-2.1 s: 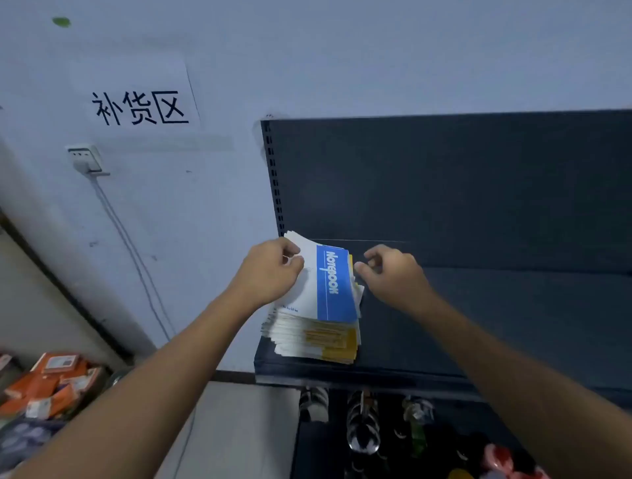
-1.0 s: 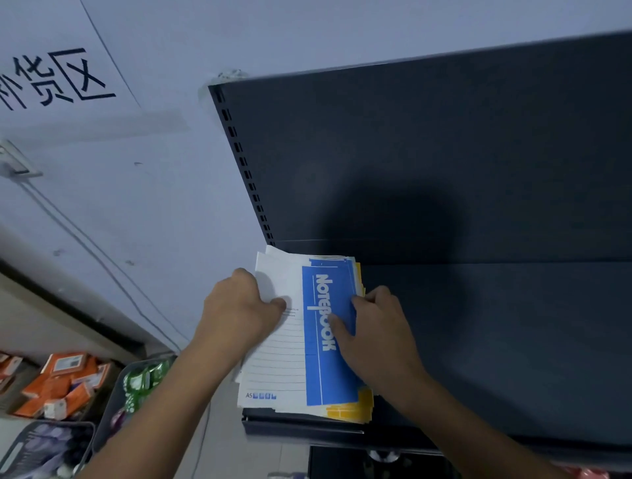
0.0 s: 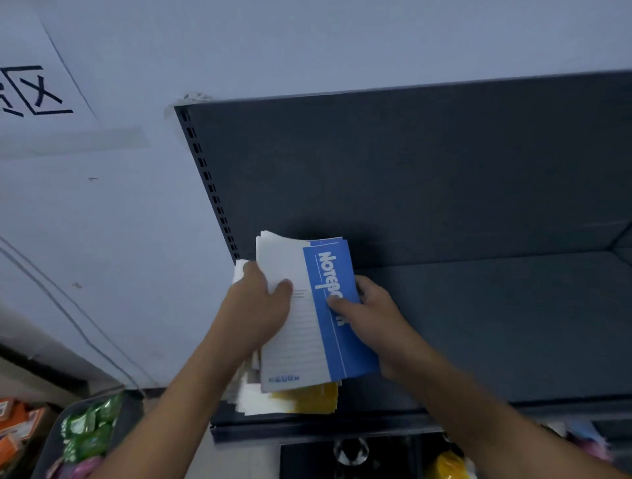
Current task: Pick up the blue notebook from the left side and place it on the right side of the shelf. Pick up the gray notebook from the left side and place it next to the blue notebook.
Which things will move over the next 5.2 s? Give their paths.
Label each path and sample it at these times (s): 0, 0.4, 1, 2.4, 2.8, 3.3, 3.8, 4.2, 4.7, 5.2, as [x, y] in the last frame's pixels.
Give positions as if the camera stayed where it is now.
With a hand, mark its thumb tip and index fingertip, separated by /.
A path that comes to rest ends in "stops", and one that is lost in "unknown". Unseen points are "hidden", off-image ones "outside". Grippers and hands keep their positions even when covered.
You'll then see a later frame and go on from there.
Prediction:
blue and white notebook stack: [311, 311] [451, 307] outside outside outside outside outside outside outside hidden
left hand: [284, 271]/[269, 269] [422, 269]/[399, 261] outside outside outside outside outside outside [580, 341]/[558, 330] [418, 381]/[411, 359]
right hand: [331, 291]/[332, 282] [477, 292]/[475, 285] outside outside outside outside outside outside [610, 320]/[587, 308] [459, 353]/[444, 341]

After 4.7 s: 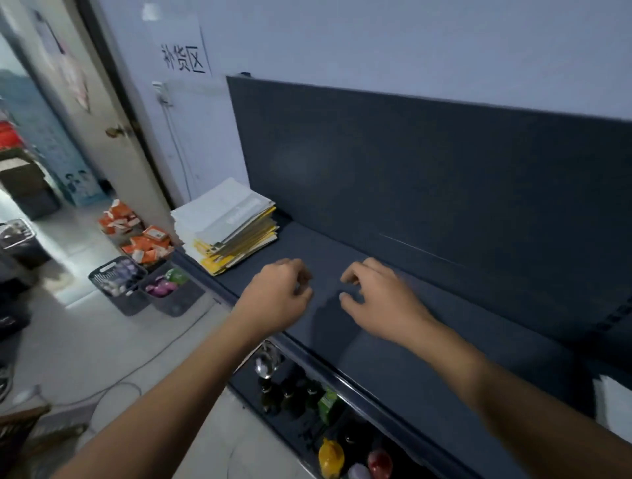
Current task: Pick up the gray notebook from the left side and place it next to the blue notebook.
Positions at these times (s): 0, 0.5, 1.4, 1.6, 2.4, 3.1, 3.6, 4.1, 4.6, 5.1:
gray and white notebook stack: [222, 210] [222, 210] [222, 210] [222, 210] [216, 210] [209, 208] [206, 207] [208, 206] [228, 207] [285, 256]
left hand: [307, 286]/[309, 279] [216, 248]/[227, 243] [209, 195]/[217, 192] [209, 190]/[217, 187] [215, 194]/[211, 194] [210, 183]/[201, 182] [211, 184]/[204, 181] [206, 178]/[206, 174] [226, 176]/[236, 173] [285, 226]/[296, 219]
right hand: [340, 290]/[343, 281] [246, 252]/[252, 247] [237, 215]/[241, 212] [237, 209]/[245, 204] [224, 213]/[229, 219] [218, 231]/[221, 226] [225, 202]/[234, 205] [223, 205]/[229, 208] [243, 203]/[253, 201] [295, 254]/[306, 253]

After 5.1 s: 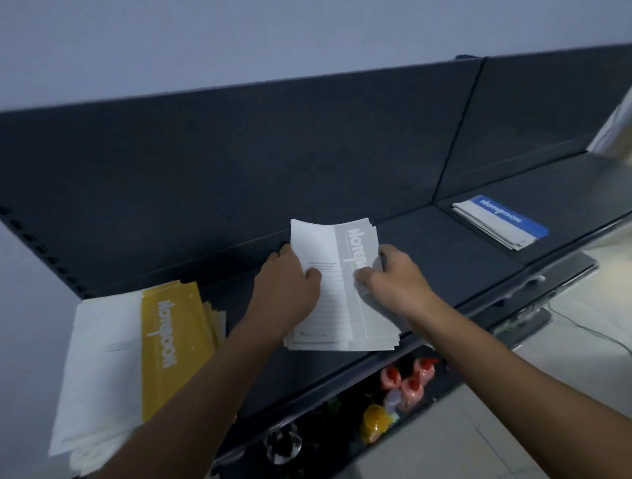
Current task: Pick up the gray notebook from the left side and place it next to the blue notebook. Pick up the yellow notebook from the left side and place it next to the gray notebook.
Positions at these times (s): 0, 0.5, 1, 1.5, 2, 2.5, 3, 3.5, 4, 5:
gray and white notebook stack: [341, 286] [505, 261] [572, 234] [629, 222] [620, 211] [569, 193] [550, 198] [564, 190] [574, 188] hidden
left hand: [312, 262]/[297, 252] [486, 232]/[474, 212] [549, 205]/[538, 193] [612, 195]/[597, 194] [589, 195]/[576, 199] [542, 187]/[532, 190] [518, 199]/[511, 201] [524, 184]/[517, 188] [515, 188]/[499, 198] [344, 307]/[334, 308]
right hand: [362, 271]/[363, 262] [525, 250]/[526, 255] [599, 233]/[598, 234] outside outside/[631, 206] [572, 184]/[571, 187] [549, 194]/[562, 188] [545, 183]/[547, 183] [515, 182]/[501, 178] [342, 294]/[331, 290]

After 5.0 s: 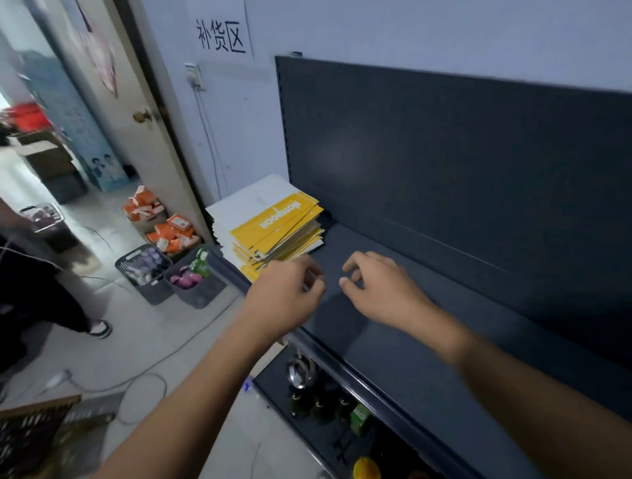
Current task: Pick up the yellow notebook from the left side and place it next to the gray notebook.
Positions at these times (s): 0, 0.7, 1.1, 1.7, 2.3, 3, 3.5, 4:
yellow and white notebook stack: [265, 211] [265, 211] [265, 211] [266, 218] [255, 218] [253, 215] [262, 212] [293, 232]
left hand: [321, 277]/[322, 275] [298, 201]/[301, 204] [259, 176]/[262, 180] [261, 188]/[255, 189] [257, 187]/[247, 184] [251, 185]/[246, 178] [258, 176]/[259, 181] [292, 195]/[297, 194]
right hand: [340, 277]/[345, 272] [319, 221]/[322, 222] [292, 205]/[297, 204] [286, 210]/[287, 220] [281, 213]/[284, 223] [270, 213]/[281, 214] [274, 202]/[283, 206] [303, 233]/[311, 224]

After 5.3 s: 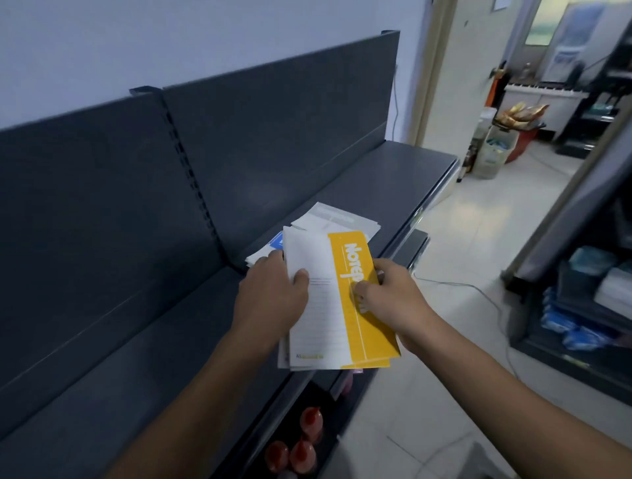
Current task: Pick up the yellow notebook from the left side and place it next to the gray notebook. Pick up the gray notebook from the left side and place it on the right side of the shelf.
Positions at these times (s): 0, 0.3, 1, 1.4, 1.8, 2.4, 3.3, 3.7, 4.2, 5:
yellow and white notebook stack: [336, 299] [377, 267] [438, 198] [412, 177] [385, 183] [372, 196] [365, 197] stops
left hand: [301, 265]/[291, 264] [349, 233]/[338, 235] [414, 178]/[404, 182] [385, 164]/[378, 170] [366, 173]/[362, 178] [351, 197]/[343, 198] [316, 204]/[310, 201] [253, 278]/[240, 276] outside outside
right hand: [361, 286]/[356, 276] [395, 254]/[395, 244] [457, 186]/[450, 182] [423, 162]/[419, 157] [393, 172]/[390, 173] [375, 185]/[379, 177] [329, 186]/[318, 186] [274, 250]/[258, 252] [124, 465]/[101, 469] outside

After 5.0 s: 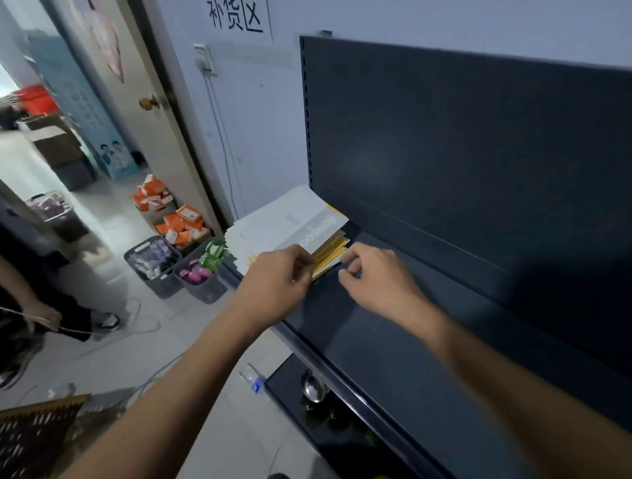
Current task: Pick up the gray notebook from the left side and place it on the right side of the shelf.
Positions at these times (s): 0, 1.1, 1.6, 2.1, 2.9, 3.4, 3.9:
gray and white notebook stack: [288, 225] [288, 231] [276, 232] [273, 231] [320, 238] [451, 359] outside
left hand: [306, 268]/[312, 261] [285, 199]/[278, 195] [281, 197]/[270, 197] [280, 196]/[272, 192] [314, 206]/[325, 196] [443, 302]/[444, 297] outside
right hand: [343, 269]/[342, 263] [309, 225]/[318, 234] [304, 224]/[316, 234] [294, 232]/[312, 232] [341, 236]/[348, 237] [489, 382]/[494, 408] outside

